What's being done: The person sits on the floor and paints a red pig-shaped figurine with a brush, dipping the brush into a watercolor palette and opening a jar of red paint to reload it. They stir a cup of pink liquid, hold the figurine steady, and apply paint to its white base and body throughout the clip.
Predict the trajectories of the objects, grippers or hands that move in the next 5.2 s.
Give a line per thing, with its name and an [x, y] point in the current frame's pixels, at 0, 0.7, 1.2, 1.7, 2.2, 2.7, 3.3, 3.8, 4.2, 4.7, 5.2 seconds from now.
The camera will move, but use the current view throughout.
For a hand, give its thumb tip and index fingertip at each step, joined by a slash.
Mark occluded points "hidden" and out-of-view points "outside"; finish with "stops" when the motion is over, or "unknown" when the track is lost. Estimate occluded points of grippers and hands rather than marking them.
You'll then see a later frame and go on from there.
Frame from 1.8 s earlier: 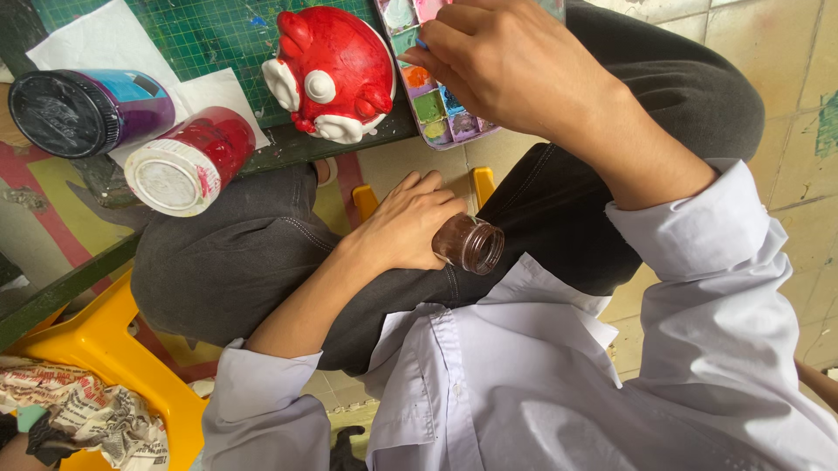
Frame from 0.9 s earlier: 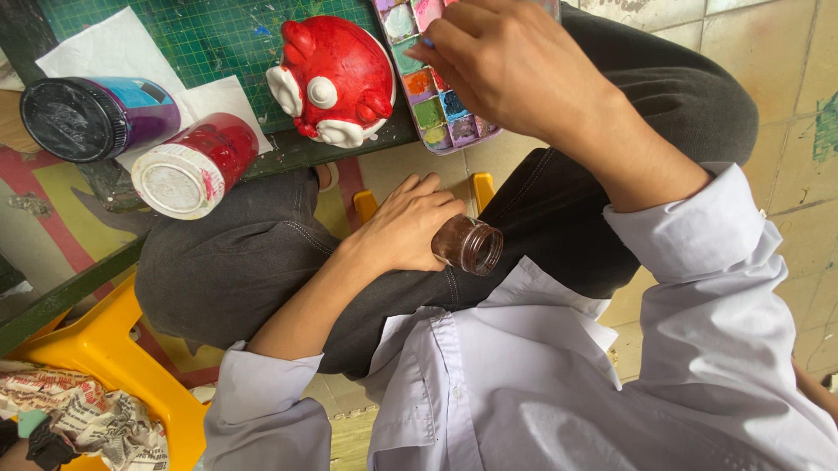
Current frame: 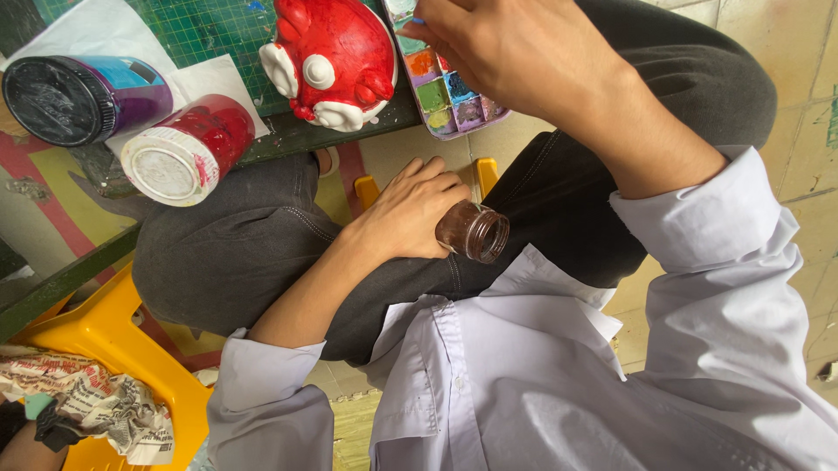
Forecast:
thin blue paintbrush: [416, 20] [426, 24] [426, 31] [422, 40] [427, 33] [435, 13] outside [491, 13] [508, 4] [437, 13] [434, 10]
right hand: [419, 38]/[452, 28] [429, 44]/[462, 40] [427, 48]/[457, 44] [420, 65]/[452, 48] [434, 50]/[452, 38] [429, 38]/[455, 23] [453, 18]/[482, 12] [495, 0]/outside [481, 26]/[489, 19] [430, 37]/[474, 32] [430, 33]/[468, 29]

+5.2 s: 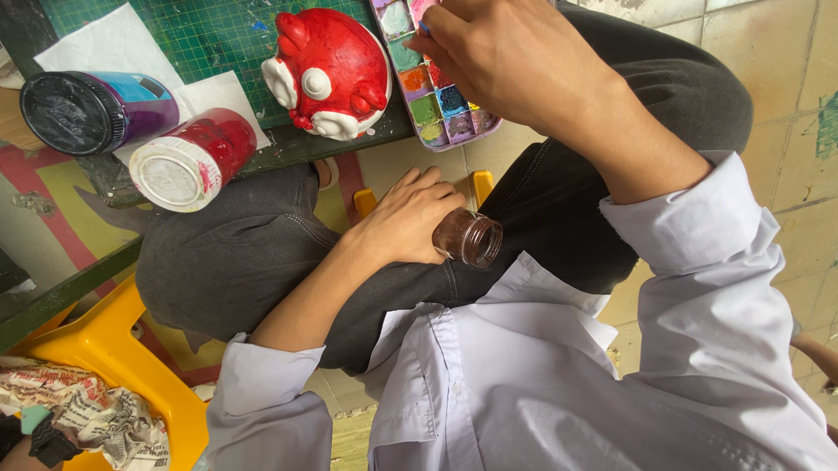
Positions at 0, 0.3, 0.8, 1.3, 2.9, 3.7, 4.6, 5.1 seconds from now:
jar of brown paint: [467, 238] [467, 237] [466, 217] [467, 218] [461, 172] [470, 186] [460, 185] [452, 180]
white jar lid: hidden hidden hidden hidden hidden [495, 184] [483, 191] [475, 184]
thin blue paintbrush: [424, 27] [418, 41] [504, 40] [527, 61] [520, 54] stops
left hand: [438, 255]/[454, 212] [439, 254]/[454, 213] [451, 241]/[459, 194] [454, 244]/[460, 198] [482, 222]/[476, 167] [467, 218]/[450, 176] [463, 213]/[442, 171] [450, 204]/[437, 165]
right hand: [423, 50]/[459, 46] [420, 53]/[452, 48] [502, 23]/[503, 27] [533, 48]/[521, 50] unknown

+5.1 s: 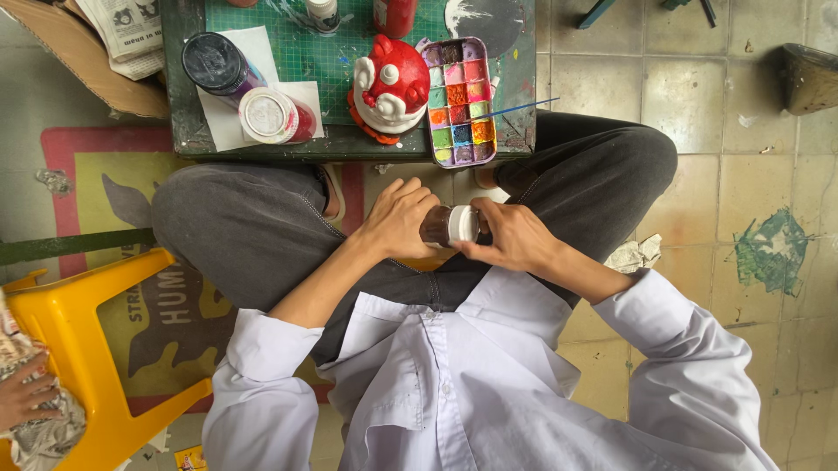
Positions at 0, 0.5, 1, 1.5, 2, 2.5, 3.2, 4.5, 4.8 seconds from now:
jar of brown paint: [444, 225] [442, 239] [447, 249] [445, 235] [444, 256] [390, 97] [300, 54] stops
white jar lid: [463, 225] [460, 232] [464, 239] [463, 225] [456, 253] [433, 73] [287, 28] stops
thin blue paintbrush: [511, 110] [511, 110] [511, 110] [511, 110] [511, 110] hidden hidden [497, 121] [495, 123]
crumpled paint-stained tissue: hidden hidden hidden hidden hidden [338, 191] [389, 217] hidden hidden
left hand: [439, 246]/[433, 211] [433, 270]/[438, 233] [436, 281]/[442, 245] [442, 268]/[434, 243] [440, 290]/[440, 254] [345, 176]/[371, 175] [393, 212]/[400, 206] [445, 189]/[450, 194] [441, 195]/[445, 196]
right hand: [459, 247]/[474, 215] [460, 258]/[455, 208] [462, 272]/[454, 218] [453, 242]/[456, 203] [449, 267]/[452, 229] [418, 113]/[440, 47] [326, 43]/[323, 8] [500, 113]/[508, 107] [496, 115]/[496, 114]

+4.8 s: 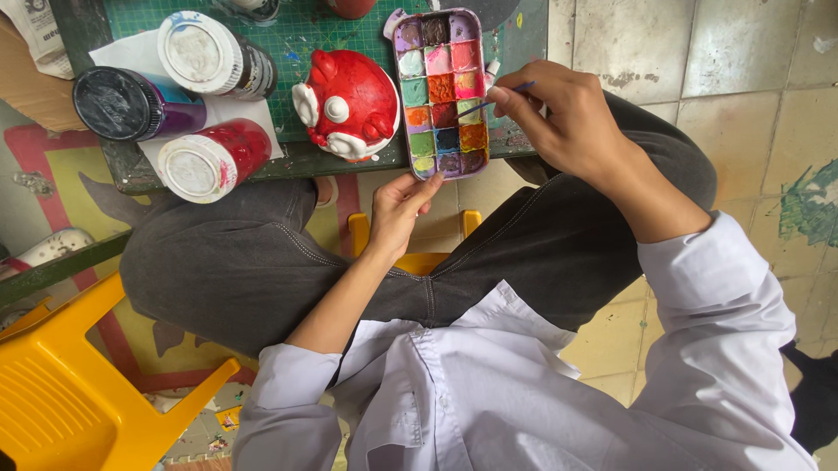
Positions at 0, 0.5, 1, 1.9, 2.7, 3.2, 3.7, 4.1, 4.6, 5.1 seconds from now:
thin blue paintbrush: [498, 99] [498, 145] [521, 131] [514, 134] [512, 139] [511, 137] [522, 121] [527, 121] [505, 172] [514, 170]
purple paint palette: [441, 94] [456, 103] [477, 113] [473, 108] [472, 108] [468, 105] [462, 108] stops
left hand: [439, 180]/[445, 178] [446, 197]/[442, 184] [445, 201]/[438, 185] [440, 200]/[434, 182] [442, 200]/[436, 183] [441, 197]/[436, 181] [435, 194]/[436, 185] [434, 191]/[437, 182] [428, 190]/[432, 183] [423, 188]/[428, 182]
right hand: [496, 98]/[497, 94] [496, 160]/[500, 147] [514, 133]/[517, 135] [500, 146]/[511, 138] [500, 141]/[510, 136] [496, 144]/[506, 134] [536, 117]/[531, 109] [545, 117]/[536, 113] [525, 199]/[512, 175] [535, 195]/[524, 175]

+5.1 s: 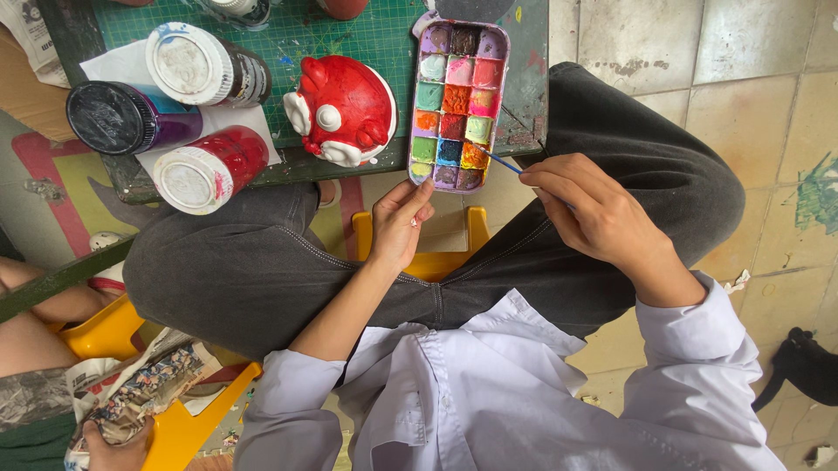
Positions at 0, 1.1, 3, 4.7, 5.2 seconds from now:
thin blue paintbrush: [516, 169] [622, 83] outside hidden outside
purple paint palette: [457, 106] [434, 158] stops
crumpled paint-stained tissue: [414, 221] [426, 214] [478, 247] [453, 243] [453, 238]
left hand: [426, 186]/[431, 180] [444, 184]/[451, 180] [476, 259]/[493, 249] [445, 269]/[468, 245] [447, 262]/[470, 240]
right hand: [539, 193]/[527, 174] [705, 75]/[660, 89] outside unknown

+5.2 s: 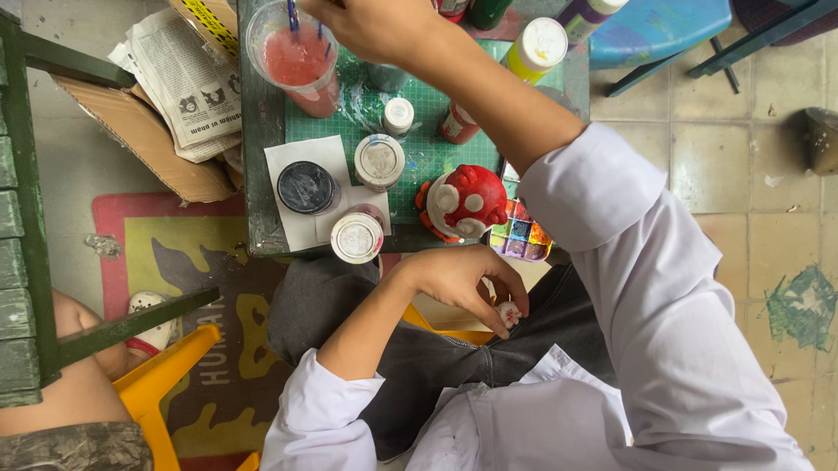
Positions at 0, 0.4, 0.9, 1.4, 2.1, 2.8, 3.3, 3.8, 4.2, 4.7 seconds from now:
thin blue paintbrush: [293, 18] [291, 40] [287, 35] [290, 45] [282, 44] [275, 10] [289, 42] [283, 21] [278, 12] [280, 19]
left hand: [504, 334]/[522, 317] [494, 334]/[513, 316] [491, 330]/[513, 313] [488, 329]/[509, 312] [491, 328]/[514, 307] [489, 327]/[515, 304] stops
right hand: [296, 19]/[317, 28] [278, 21]/[296, 36] [267, 18]/[277, 28] [265, 27]/[279, 52] [267, 25]/[273, 43] [274, 28]/[277, 32] [270, 45]/[283, 57] [281, 21]/[287, 30] [276, 27]/[289, 36] [291, 30]/[309, 40]

